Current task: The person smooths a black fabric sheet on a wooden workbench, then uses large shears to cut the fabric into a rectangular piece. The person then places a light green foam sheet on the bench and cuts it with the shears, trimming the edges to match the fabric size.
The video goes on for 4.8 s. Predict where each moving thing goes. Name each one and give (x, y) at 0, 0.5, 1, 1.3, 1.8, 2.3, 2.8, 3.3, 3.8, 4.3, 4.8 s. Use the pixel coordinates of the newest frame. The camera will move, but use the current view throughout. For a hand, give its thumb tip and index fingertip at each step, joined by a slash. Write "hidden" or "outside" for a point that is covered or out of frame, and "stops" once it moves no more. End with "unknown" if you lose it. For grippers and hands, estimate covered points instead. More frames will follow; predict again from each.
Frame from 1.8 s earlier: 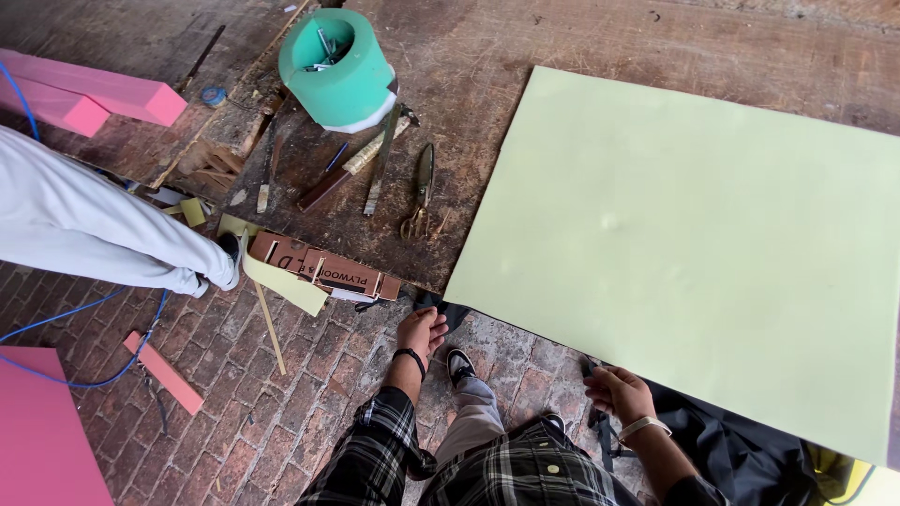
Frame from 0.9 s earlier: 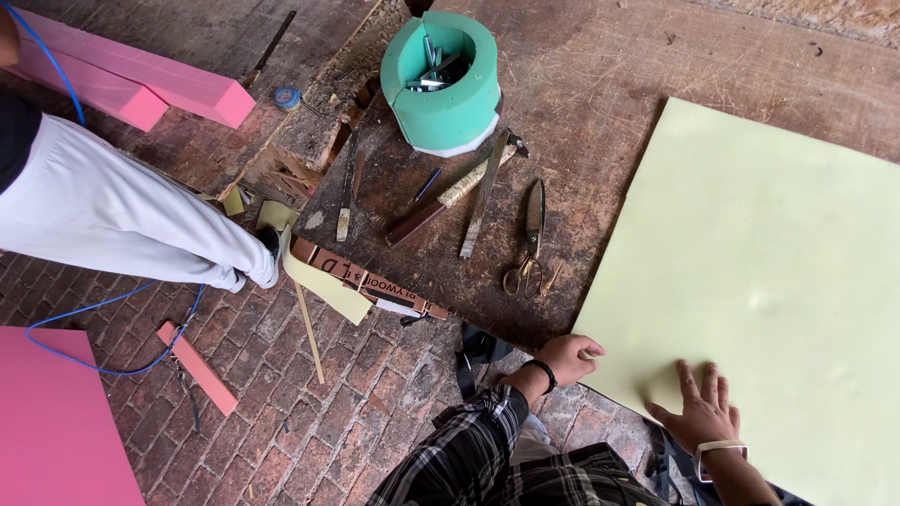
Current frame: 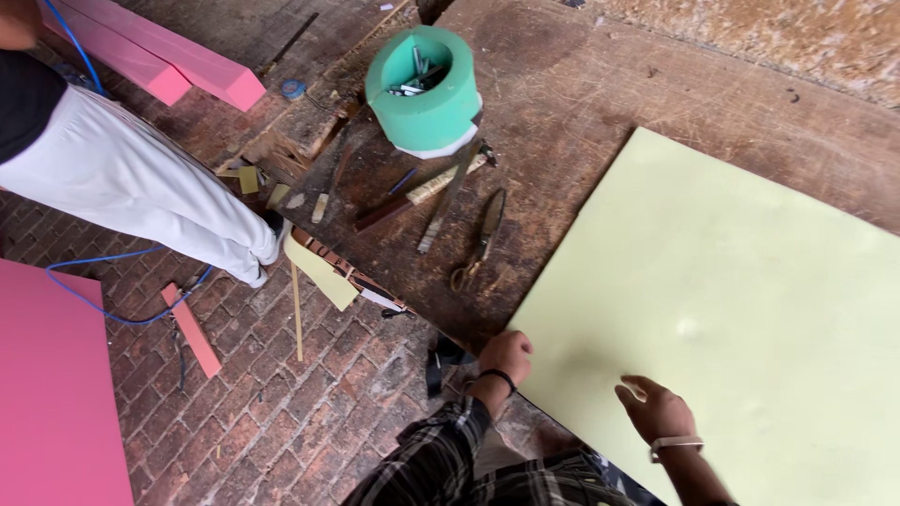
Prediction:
light green foam sheet with brown fabric backing: (717, 330) (768, 345) (757, 336) (759, 350) (814, 378) (820, 399) (835, 414) (840, 387) (779, 359) (839, 396) (830, 401)
large metal shears: (481, 245) (481, 245) (481, 245) (481, 245) (481, 245) (481, 245) (481, 245) (481, 245) (488, 238) (520, 266) outside
left hand: (521, 355)/(526, 351) (539, 377)/(531, 351) (520, 336)/(511, 310) (559, 317)/(550, 316) (609, 421)/(628, 374) (644, 405)/(676, 364) (684, 431)/(729, 386) (647, 449)/(681, 407) (635, 442)/(663, 410) (634, 439)/(663, 409) (740, 366)/(760, 312)
right hand: (617, 395)/(625, 383) (675, 381)/(662, 378) (679, 374)/(665, 374) (655, 376)/(662, 378) (651, 375)/(640, 373) (675, 410)/(664, 406) (740, 451)/(734, 447) (750, 417)/(791, 413) (457, 272)/(479, 252) (527, 298)/(543, 306) outside

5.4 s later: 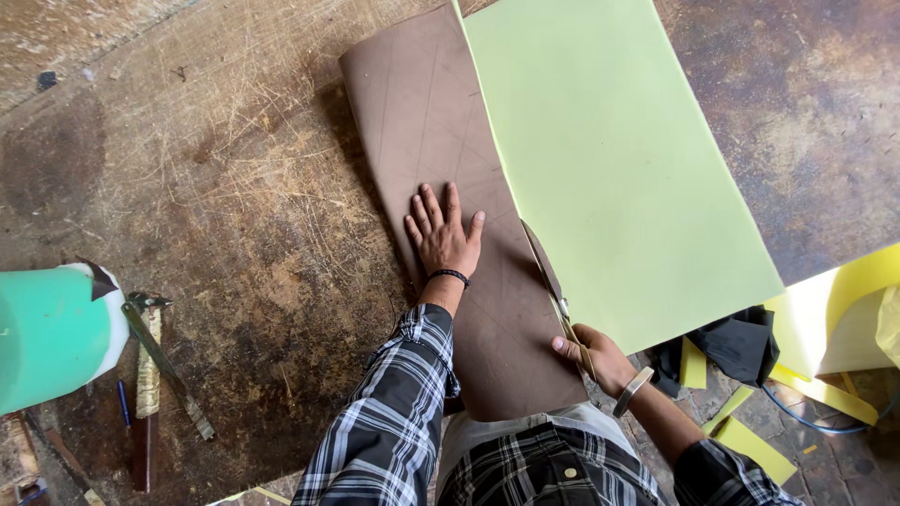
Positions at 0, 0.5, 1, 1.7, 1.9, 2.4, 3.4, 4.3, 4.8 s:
light green foam sheet with brown fabric backing: (555, 190) (555, 192) (545, 185) (540, 172) (540, 175) (544, 172) (540, 169) (536, 174) (533, 164)
large metal shears: (558, 299) (553, 300) (546, 275) (540, 259) (540, 257) (537, 233) (539, 235) (536, 218) (524, 196)
left hand: (480, 212)/(447, 180) (479, 212)/(446, 181) (473, 213)/(432, 183) (472, 212)/(437, 183) (465, 193)/(443, 163) (458, 157)/(432, 122) (491, 198)/(461, 156) (481, 190)/(455, 151) (447, 133)/(419, 98)
right hand: (553, 341)/(560, 345) (542, 343)/(548, 354) (530, 317)/(536, 330) (527, 296)/(533, 310) (528, 300)/(534, 313) (532, 287)/(530, 280) (533, 288)/(530, 285) (531, 271)/(531, 273) (517, 246)/(517, 247)

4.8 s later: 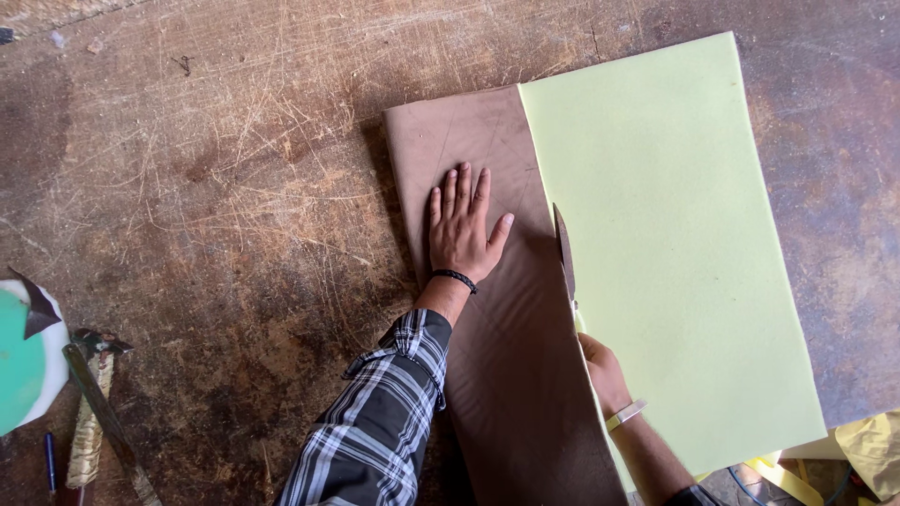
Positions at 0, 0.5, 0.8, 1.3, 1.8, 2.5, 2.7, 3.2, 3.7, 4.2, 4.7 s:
light green foam sheet with brown fabric backing: (605, 274) (610, 276) (611, 269) (605, 268) (607, 267) (605, 253) (603, 250) (602, 238) stops
large metal shears: (571, 288) (576, 283) (570, 267) (566, 257) (563, 239) (557, 206) (555, 203) (554, 178) (552, 178) (548, 156) (550, 159)
right hand: (561, 349)/(556, 344) (573, 331)/(567, 331) (564, 322)/(558, 329) (562, 303)/(556, 313) (558, 281)/(552, 295) (549, 242)/(550, 265) (547, 233)/(551, 263) (549, 207)/(543, 230) (544, 212)/(543, 235) (542, 186)/(552, 219) (543, 195)/(556, 222)

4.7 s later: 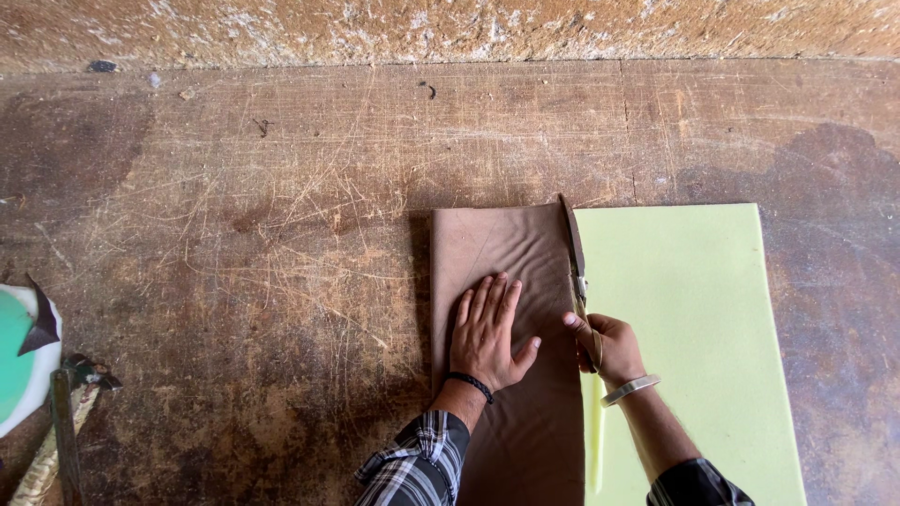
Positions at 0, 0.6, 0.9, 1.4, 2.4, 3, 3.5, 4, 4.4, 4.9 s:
light green foam sheet with brown fabric backing: (612, 354) (616, 394) (593, 391) (601, 414) (527, 396) stops
large metal shears: (579, 281) (646, 475) outside outside outside outside outside outside outside outside
thin light green foam strip: (596, 422) (596, 422) (596, 422) (596, 422) (596, 422) (596, 422) (765, 425) (808, 411) outside outside
left hand: (536, 334)/(513, 278) (535, 344)/(522, 293) (559, 500)/(561, 441) outside outside outside/(575, 492) (642, 426)/(583, 393) (674, 406)/(655, 387) (810, 425)/(795, 418) outside/(893, 464)
right hand: (568, 314)/(576, 342) outside outside outside outside outside outside outside outside outside

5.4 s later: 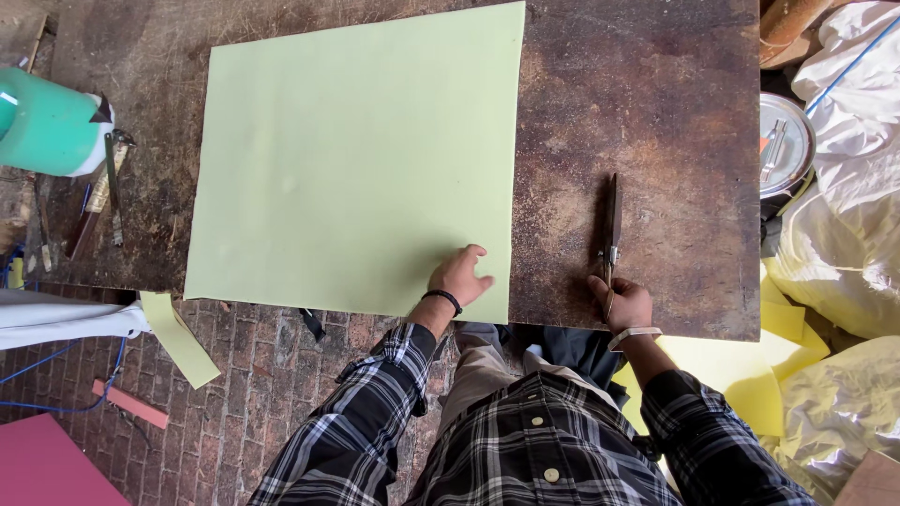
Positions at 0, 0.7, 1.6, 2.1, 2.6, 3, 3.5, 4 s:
light green foam sheet with brown fabric backing: (359, 169) (354, 162) (324, 179) (341, 173) (377, 182) (380, 180) (380, 180) (370, 170)
large metal shears: (610, 249) (612, 248) (615, 247) (614, 246) (607, 248) (453, 224) (407, 205) (416, 211)
left hand: (487, 285)/(482, 251) (378, 248)/(376, 238) (344, 289)/(344, 296) (363, 269)/(369, 270) (455, 324)/(458, 307) (393, 260)/(391, 255) (346, 99)/(343, 83) (330, 46)/(333, 35)
right hand: (591, 279)/(595, 295) (593, 278)/(596, 296) (586, 267)/(599, 282) (588, 270)/(601, 285) (584, 282)/(602, 289) (451, 261)/(467, 271) (402, 236)/(417, 243) (410, 239)/(422, 244)

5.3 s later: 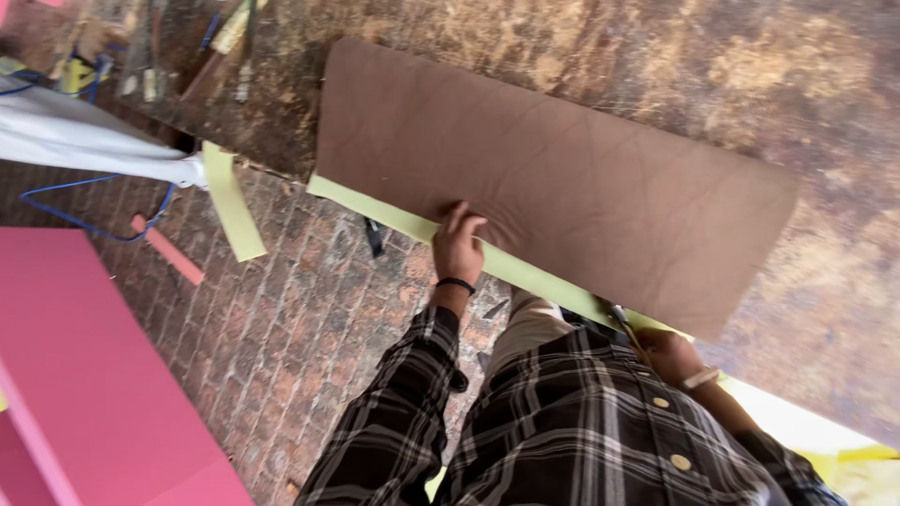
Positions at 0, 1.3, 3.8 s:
light green foam sheet with brown fabric backing: (541, 190) (535, 174) (508, 107)
large metal shears: (624, 326) (639, 319) (448, 209)
left hand: (475, 237)/(478, 223) (497, 216)/(498, 218) (330, 187)/(317, 188)
right hand: (630, 348)/(633, 340) (664, 362)/(683, 371) (433, 238)/(452, 238)

